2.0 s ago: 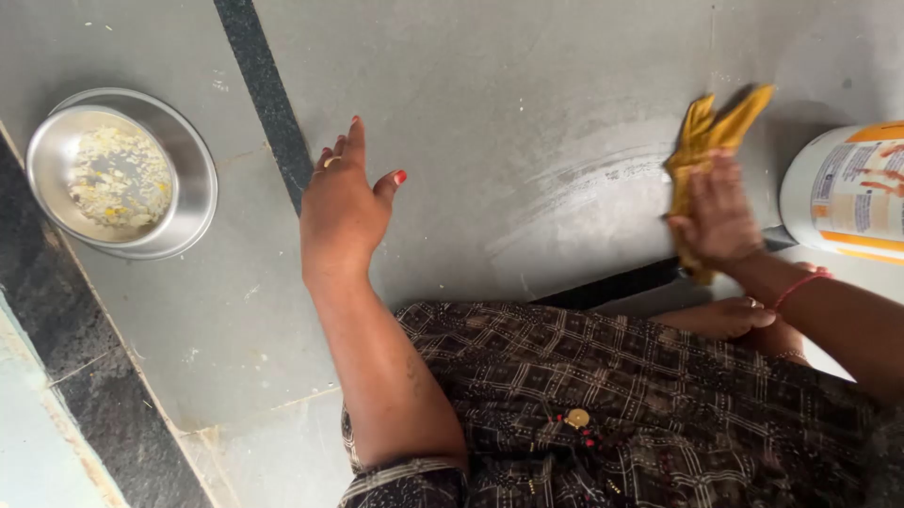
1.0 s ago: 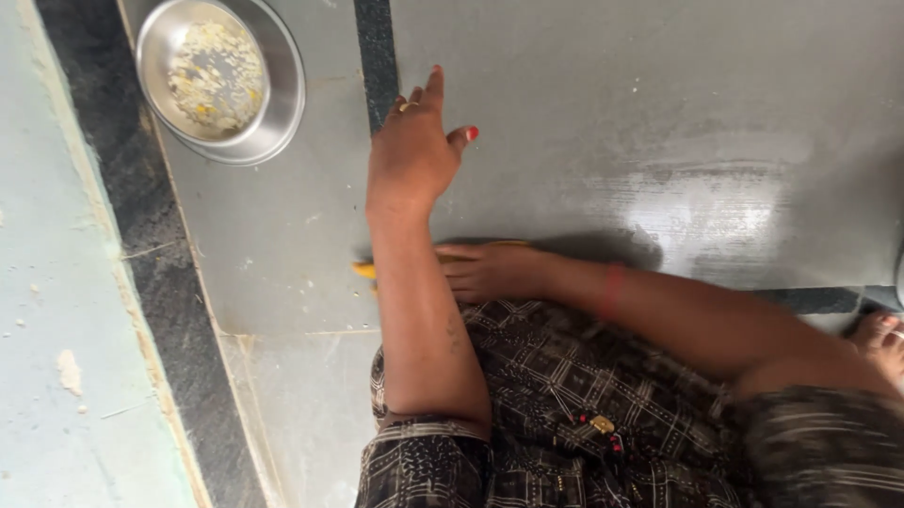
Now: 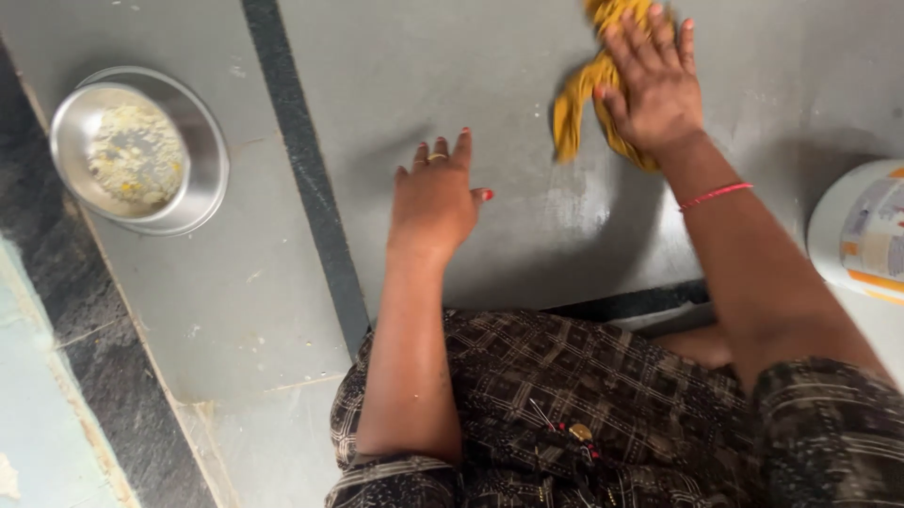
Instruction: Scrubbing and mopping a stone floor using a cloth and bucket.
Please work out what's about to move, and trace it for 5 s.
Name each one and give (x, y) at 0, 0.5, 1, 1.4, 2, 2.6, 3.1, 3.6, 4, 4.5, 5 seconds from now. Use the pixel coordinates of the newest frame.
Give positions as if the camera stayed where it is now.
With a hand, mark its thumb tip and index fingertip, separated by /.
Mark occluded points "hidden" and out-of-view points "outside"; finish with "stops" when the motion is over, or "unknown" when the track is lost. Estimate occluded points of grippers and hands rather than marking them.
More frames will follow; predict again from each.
yellow cloth: (605, 78) (284, 218) (206, 317) (278, 210) outside (711, 138) (590, 344) outside outside outside (565, 166)
left hand: (484, 192)/(461, 128) (442, 230)/(420, 171) (238, 215)/(175, 162) (247, 199)/(205, 162) (323, 197)/(285, 151) (410, 243)/(375, 181) (608, 314)/(583, 237) (822, 23)/outside outside (705, 35)/outside (596, 293)/(546, 260)
right hand: (593, 93)/(600, 34) (329, 303)/(316, 270) (248, 241)/(252, 188) (247, 258)/(223, 209) outside (644, 160)/(705, 129) (538, 397)/(531, 347) (688, 12)/outside unknown

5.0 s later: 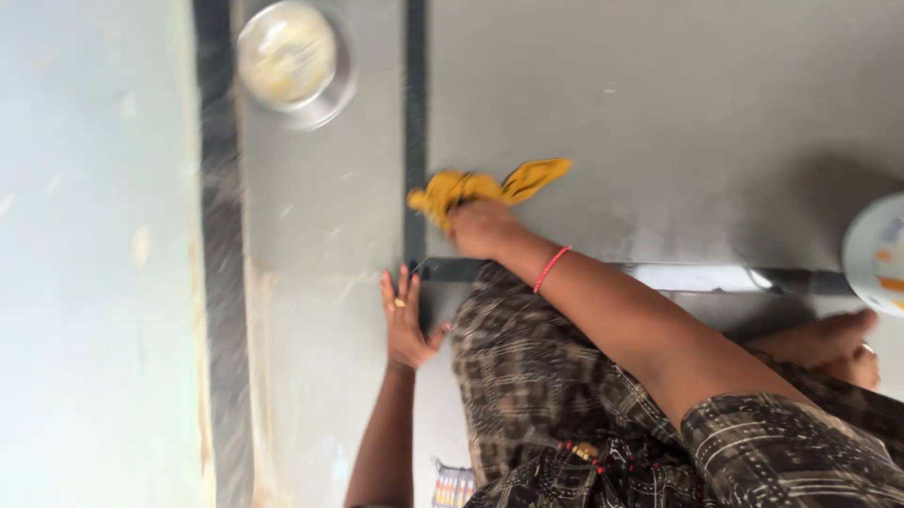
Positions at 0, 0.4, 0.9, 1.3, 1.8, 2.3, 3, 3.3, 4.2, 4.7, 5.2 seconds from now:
yellow cloth: (473, 190) (407, 134) (311, 178) (390, 291) (618, 344) (420, 247) (786, 246) (592, 258) (548, 492) outside outside
white plastic bucket with orange label: (879, 254) (879, 254) (879, 254) (879, 254) (879, 254) (879, 254) (879, 254) (879, 254) (900, 358) (630, 428) outside
left hand: (454, 320)/(414, 275) (405, 321)/(373, 292) (410, 341)/(381, 296) (362, 355)/(331, 315) (472, 362)/(449, 328) (464, 351)/(440, 312) (472, 359)/(444, 309) (488, 330)/(467, 290) outside/(549, 483) outside outside
right hand: (447, 236)/(462, 225) (445, 121)/(439, 87) (341, 204)/(322, 170) (435, 295)/(412, 295) (639, 371)/(622, 351) (435, 269)/(429, 233) (738, 261)/(806, 253) (565, 285)/(580, 251) (794, 490)/(815, 458) outside/(660, 487) outside

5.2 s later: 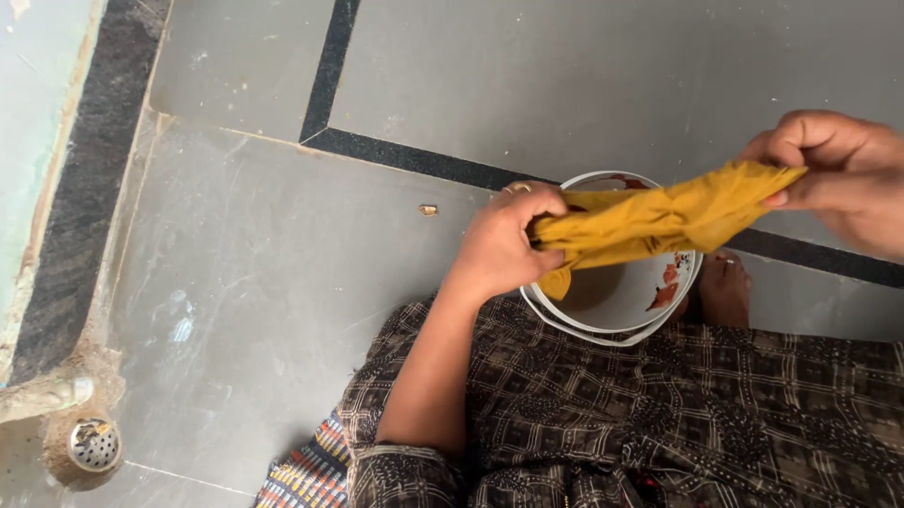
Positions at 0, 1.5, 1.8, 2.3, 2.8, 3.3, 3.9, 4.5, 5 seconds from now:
yellow cloth: (657, 219) (573, 255) (539, 229) (544, 218) (550, 208) (532, 199) (506, 186) (513, 217) (505, 183)
white plastic bucket with orange label: (610, 261) (598, 264) (555, 242) (548, 246) (552, 234) (519, 226) (508, 219) stops
left hand: (568, 254)/(558, 219) (547, 238)/(531, 160) (502, 209)/(479, 137) (538, 230)/(542, 163) (495, 211)/(498, 155) (500, 213)/(505, 153) (494, 218)/(465, 121) (500, 216)/(509, 157) (503, 197)/(490, 162)
right hand: (764, 202)/(768, 189) (587, 269)/(573, 248) (563, 254)/(553, 231) (556, 223)/(549, 212) (564, 214)/(568, 194) (524, 211)/(503, 204) (542, 199)/(512, 175) (538, 248)/(521, 201) (525, 241)/(502, 195)

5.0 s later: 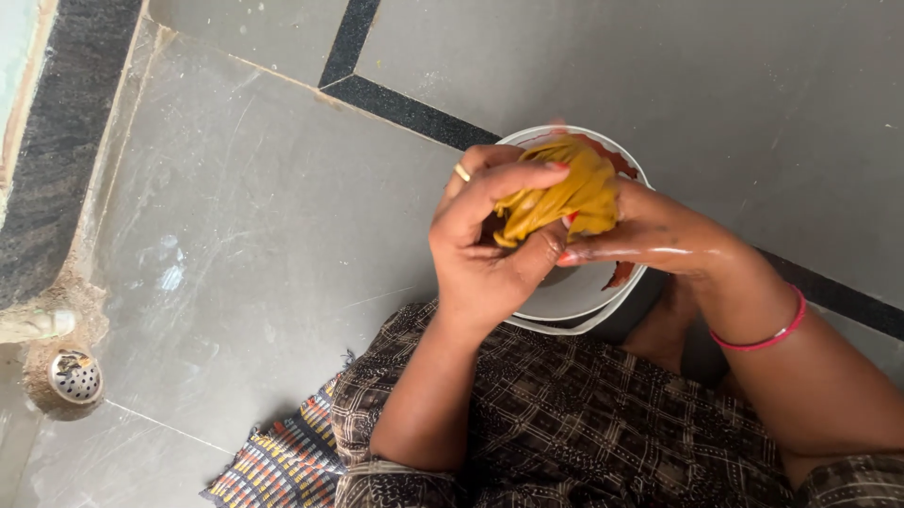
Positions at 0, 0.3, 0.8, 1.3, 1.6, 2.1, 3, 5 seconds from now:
yellow cloth: (562, 190) (565, 190) (563, 244) (550, 228) (546, 246) (527, 241) hidden (277, 153)
left hand: (562, 218)/(560, 179) (586, 229)/(573, 192) (569, 197)/(511, 104) (577, 217)/(563, 130) (564, 203)/(575, 182) (528, 166)/(532, 149) (568, 205)/(574, 187) (134, 314)/(101, 287)
right hand: (567, 256)/(548, 193) (606, 192)/(547, 183) (557, 256)/(534, 234) (556, 284)/(534, 264) (524, 279)/(533, 260) (507, 250)/(516, 216) (543, 254)/(545, 243) unknown

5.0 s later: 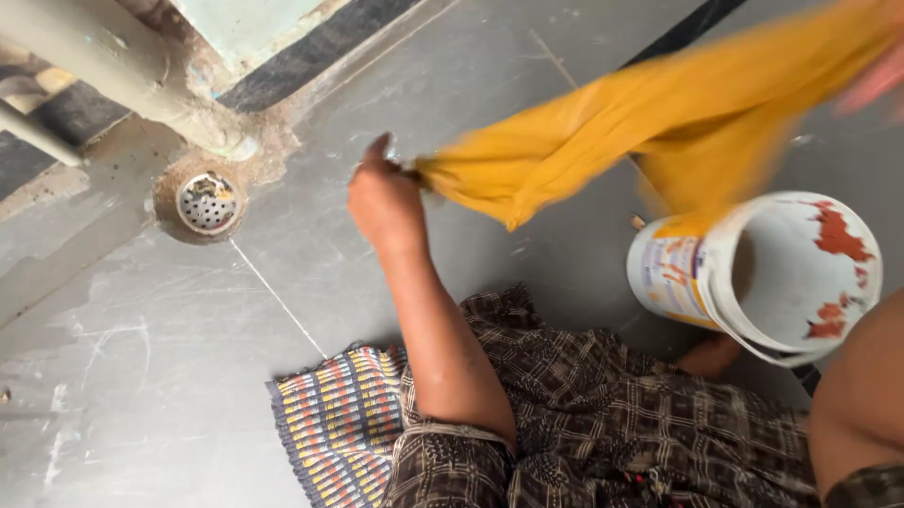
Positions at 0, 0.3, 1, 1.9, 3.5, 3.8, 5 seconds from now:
yellow cloth: (664, 120) (478, 62) (524, 158) (454, 79) (539, 50) (506, 71) (352, 312)
left hand: (397, 174)/(391, 135) (298, 177)/(270, 137) (475, 195)/(437, 161) (457, 158)/(414, 126) (370, 155)/(315, 130) (452, 163)/(413, 135) (454, 146)/(417, 120)

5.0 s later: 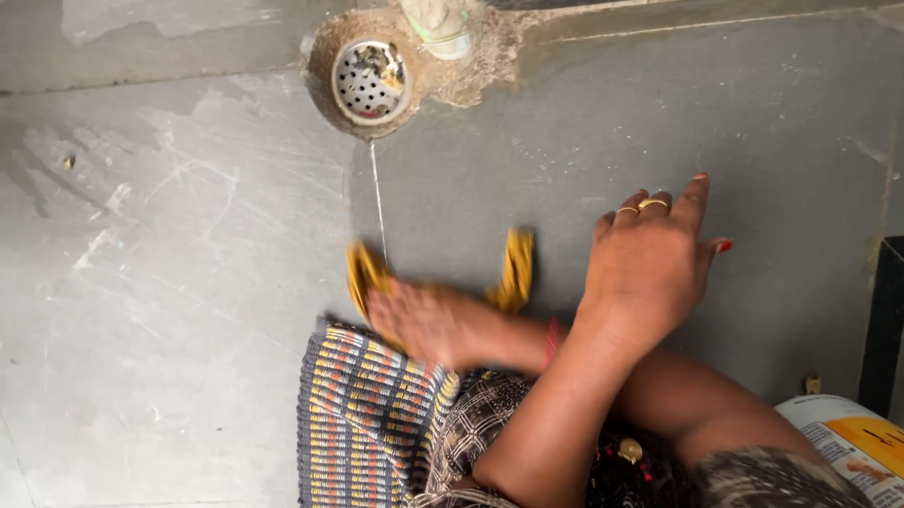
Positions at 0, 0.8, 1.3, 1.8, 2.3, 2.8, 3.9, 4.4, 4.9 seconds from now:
yellow cloth: (438, 296) (857, 157) (538, 207) (807, 165) (770, 167) (599, 300) (543, 321) (646, 222) (678, 260)
white plastic bucket with orange label: (847, 444) (847, 444) (847, 444) (847, 444) (847, 444) outside (709, 185) (470, 145) (496, 161)
left hand: (723, 242)/(696, 172) (625, 228)/(578, 169) (659, 236)/(616, 174) (637, 239)/(600, 180) (711, 271)/(686, 199) outside (603, 226)/(607, 197) (395, 230)/(324, 198) (460, 193)/(429, 160)
right hand: (395, 346)/(368, 292) (843, 142)/(901, 123) (471, 278)/(487, 215) (854, 90)/outside (696, 185)/(764, 160) (563, 355)/(587, 303) (515, 277)/(524, 242) (605, 207)/(649, 153) (634, 248)/(662, 210)

